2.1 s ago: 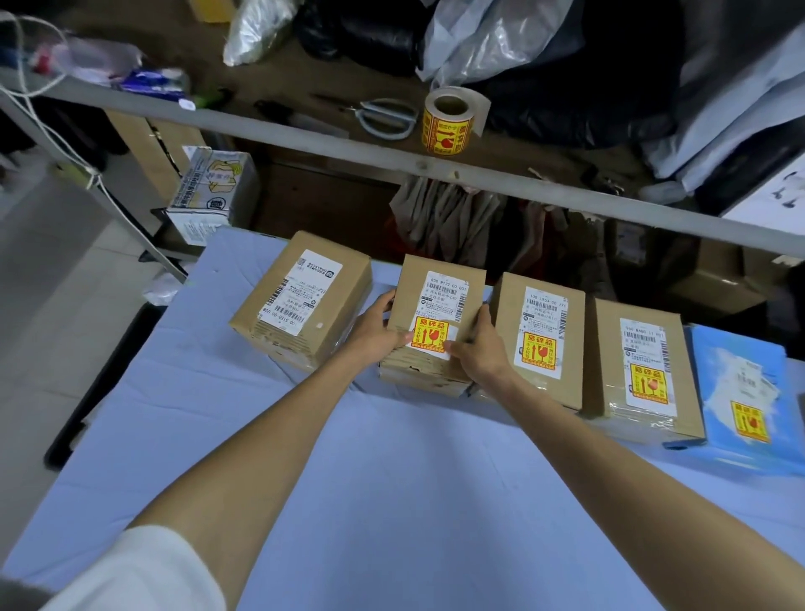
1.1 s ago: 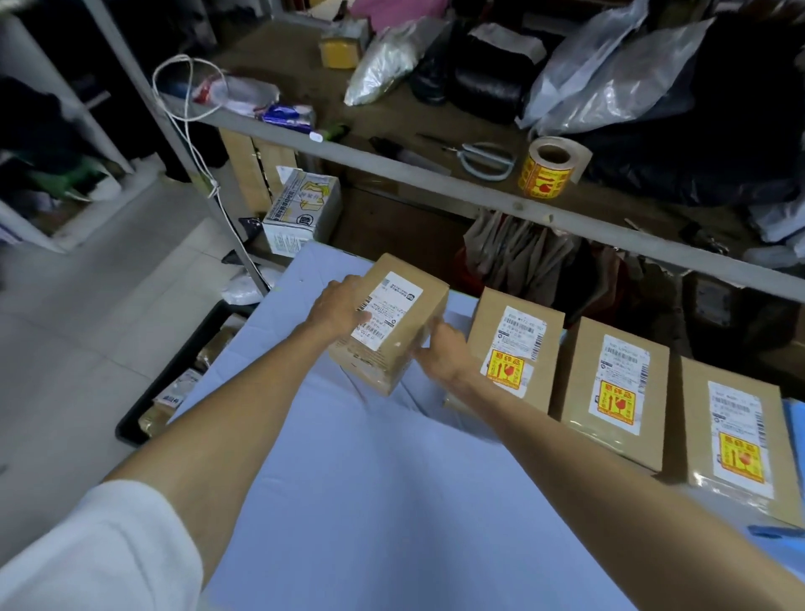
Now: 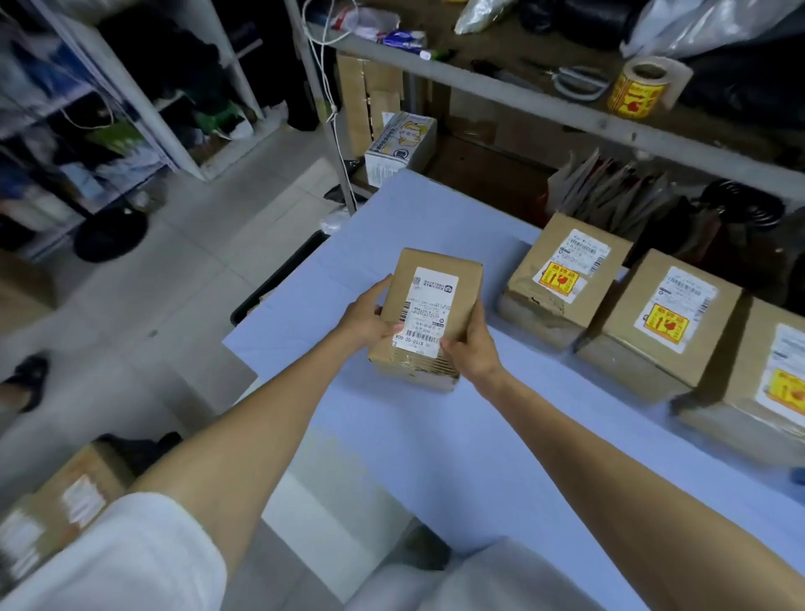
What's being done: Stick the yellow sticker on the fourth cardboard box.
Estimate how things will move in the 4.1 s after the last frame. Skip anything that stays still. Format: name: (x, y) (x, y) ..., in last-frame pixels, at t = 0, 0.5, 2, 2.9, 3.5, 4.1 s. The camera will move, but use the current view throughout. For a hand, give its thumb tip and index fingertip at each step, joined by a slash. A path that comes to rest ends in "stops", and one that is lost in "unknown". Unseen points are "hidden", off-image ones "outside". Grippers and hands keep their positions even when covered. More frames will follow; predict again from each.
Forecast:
brown cardboard box with white shipping label: (426, 317) (531, 423) (700, 530) (706, 530) (720, 539) (720, 539)
left hand: (402, 329)/(389, 276) (506, 445)/(491, 370) (662, 528)/(657, 456) (683, 513)/(668, 450) (800, 522)/(785, 508) (757, 511)/(759, 487)
right hand: (446, 342)/(466, 293) (560, 463)/(580, 404) (740, 585)/(778, 564) outside (797, 524)/outside (771, 530)/(799, 518)

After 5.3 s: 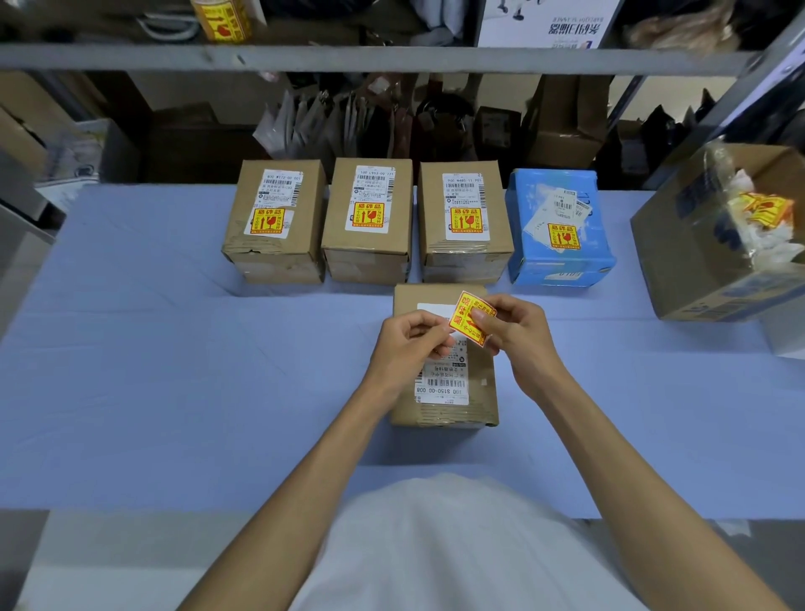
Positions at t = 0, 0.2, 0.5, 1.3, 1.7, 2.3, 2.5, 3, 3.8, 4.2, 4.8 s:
yellow fragile sticker: (473, 317) (462, 319) (456, 333) (450, 329) (457, 312) (465, 305) (463, 304) (467, 316) (480, 317) (457, 309) (456, 336)
left hand: (445, 326)/(451, 329) (446, 323)/(451, 327) (447, 319)/(453, 324) (450, 301)/(442, 321) (420, 305)/(420, 320) (410, 301)/(417, 312) (417, 302)/(421, 309) (453, 309)/(449, 316) (466, 318)/(463, 324) (438, 315)/(444, 326) (427, 324)/(425, 324)
right hand: (472, 311)/(467, 307) (465, 314)/(467, 300) (460, 314)/(451, 319) (449, 307)/(444, 317) (473, 300)/(464, 308) (487, 294)/(479, 303) (485, 294)/(478, 304) (486, 300)/(480, 312) (511, 300)/(496, 300) (478, 307)/(473, 312) (472, 334)/(471, 339)

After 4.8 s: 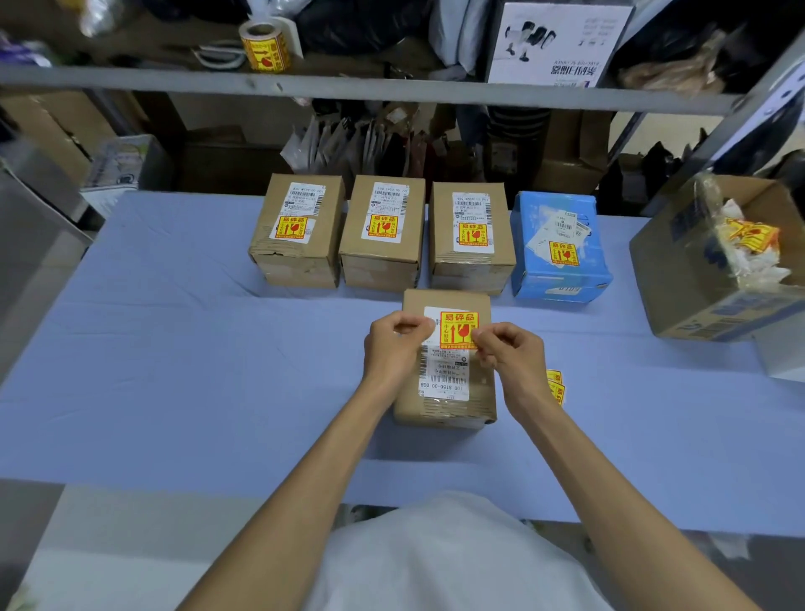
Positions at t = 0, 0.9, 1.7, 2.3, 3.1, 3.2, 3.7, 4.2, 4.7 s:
yellow fragile sticker: (459, 330) (449, 368) stops
white sticker backing paper: hidden hidden hidden hidden (453, 345) (457, 338) (478, 301) (500, 278) (504, 282)
left hand: (432, 321)/(431, 321) (428, 362)/(409, 353) (439, 376)/(426, 346) (443, 380)/(426, 350) (462, 301)/(478, 318) (465, 309)/(481, 323) (475, 304)/(484, 297) (492, 274)/(494, 272) (502, 280)/(498, 277)
right hand: (474, 332)/(473, 337) (455, 370)/(478, 352) (444, 386)/(445, 353) (453, 382)/(452, 358) (459, 320)/(451, 298) (458, 320)/(454, 296) (484, 302)/(481, 291) (502, 279)/(499, 273) (510, 279)/(506, 276)

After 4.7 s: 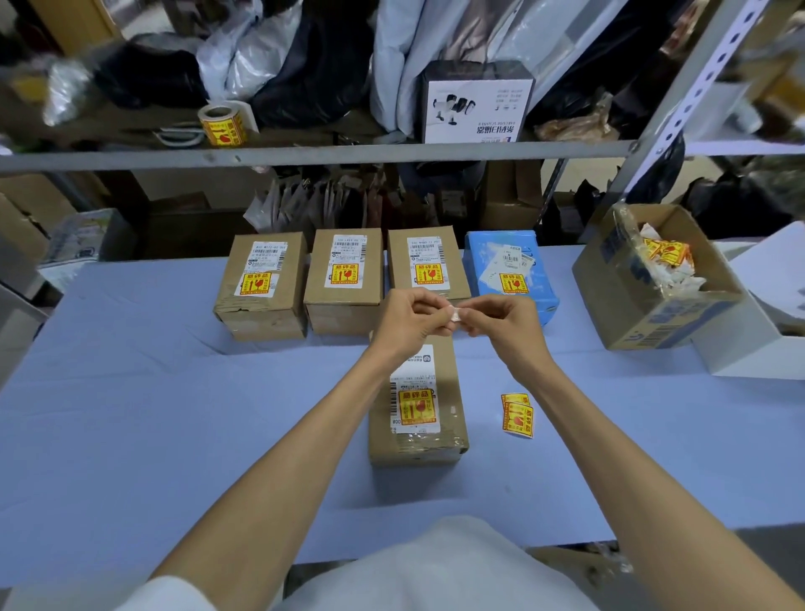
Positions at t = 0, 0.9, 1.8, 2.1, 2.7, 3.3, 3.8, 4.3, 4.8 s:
brown cardboard box with white shipping label: (416, 397) (416, 397) (416, 397) (416, 397) (413, 394) (377, 404) (211, 417) (128, 325) (165, 286)
yellow fragile sticker: (416, 406) (416, 406) (416, 406) (416, 406) (416, 406) (380, 418) (209, 432) (119, 339) (157, 293)
white sticker backing paper: (455, 314) (610, 279) hidden hidden hidden hidden hidden hidden hidden
left hand: (454, 312)/(450, 310) (582, 290)/(601, 283) (637, 253)/(640, 236) (539, 253)/(539, 233) (399, 376)/(357, 347) (369, 410)/(333, 381) (194, 428)/(160, 402) (112, 331)/(85, 319) (145, 304)/(127, 279)
right hand: (460, 311)/(456, 308) (613, 282)/(611, 281) (694, 251)/(681, 236) (577, 253)/(565, 236) (448, 356)/(448, 340) (390, 414)/(400, 366) (221, 426)/(244, 378) (139, 347)/(154, 302) (170, 306)/(194, 269)

